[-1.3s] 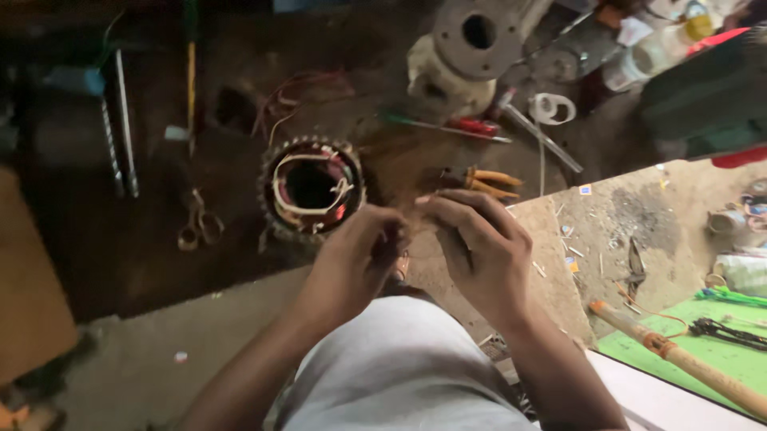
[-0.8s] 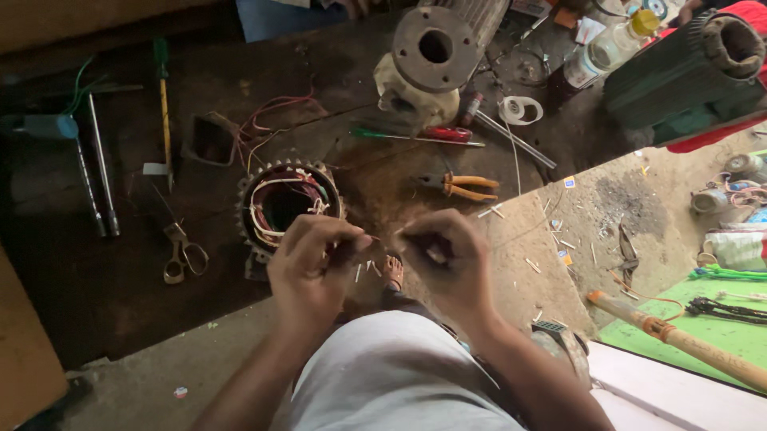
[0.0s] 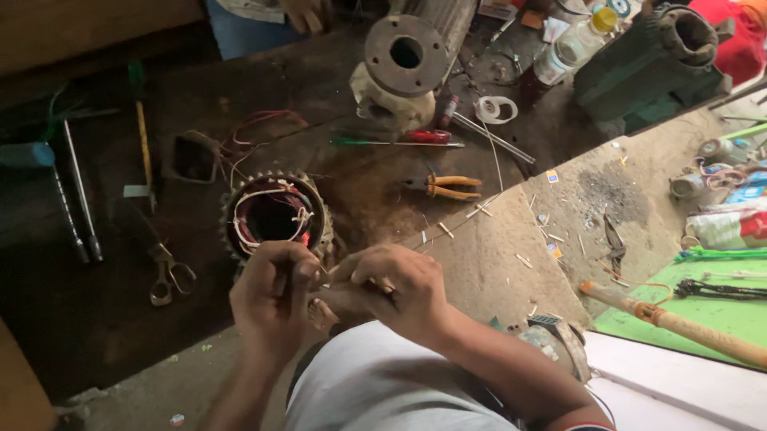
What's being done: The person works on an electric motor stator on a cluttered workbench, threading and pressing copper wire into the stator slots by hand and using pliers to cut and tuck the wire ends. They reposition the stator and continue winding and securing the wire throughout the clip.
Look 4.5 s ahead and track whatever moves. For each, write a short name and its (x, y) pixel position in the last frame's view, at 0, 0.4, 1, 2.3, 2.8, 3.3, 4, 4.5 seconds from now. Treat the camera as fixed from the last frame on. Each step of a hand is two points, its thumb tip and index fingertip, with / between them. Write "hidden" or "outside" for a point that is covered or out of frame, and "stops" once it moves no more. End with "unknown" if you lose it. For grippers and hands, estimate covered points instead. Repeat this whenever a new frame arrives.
thin copper wire strand: (330, 275) (334, 254) (329, 254) (362, 259) (384, 273) (381, 265) (420, 273) (438, 251)
left hand: (312, 260)/(308, 258) (306, 256)/(297, 256) (309, 263)/(303, 256) (355, 267)/(354, 243) (358, 273)/(350, 256) (368, 301)/(375, 279) (392, 301)/(399, 271) (357, 289)/(360, 260)
right hand: (344, 286)/(362, 272) (327, 262)/(342, 246) (334, 242)/(344, 225) (384, 271)/(380, 287) (430, 249)/(418, 243) (397, 256)/(394, 261) (436, 282)/(434, 288) (516, 305)/(505, 315)

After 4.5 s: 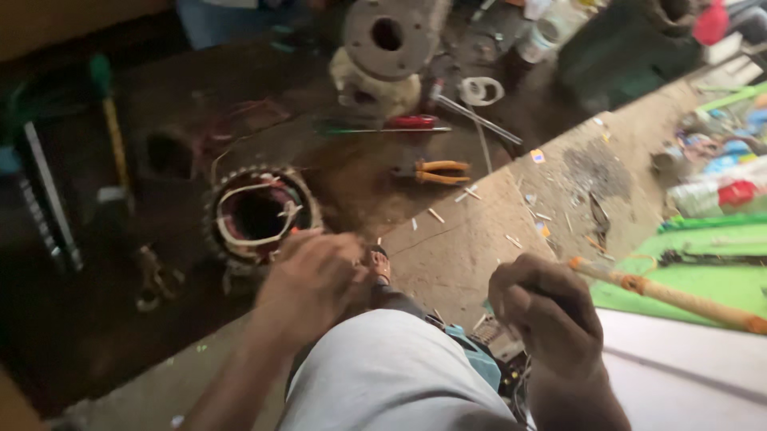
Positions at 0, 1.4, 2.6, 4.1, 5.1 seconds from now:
thin copper wire strand: (431, 239) (365, 258) (226, 430) hidden hidden
left hand: (351, 282)/(352, 253) (288, 262)/(282, 261) outside (284, 160)/(284, 153) unknown
right hand: (513, 289)/(502, 300) (413, 293)/(411, 281) (271, 142)/(306, 164) (597, 77)/(600, 63) (543, 120)/(538, 118)

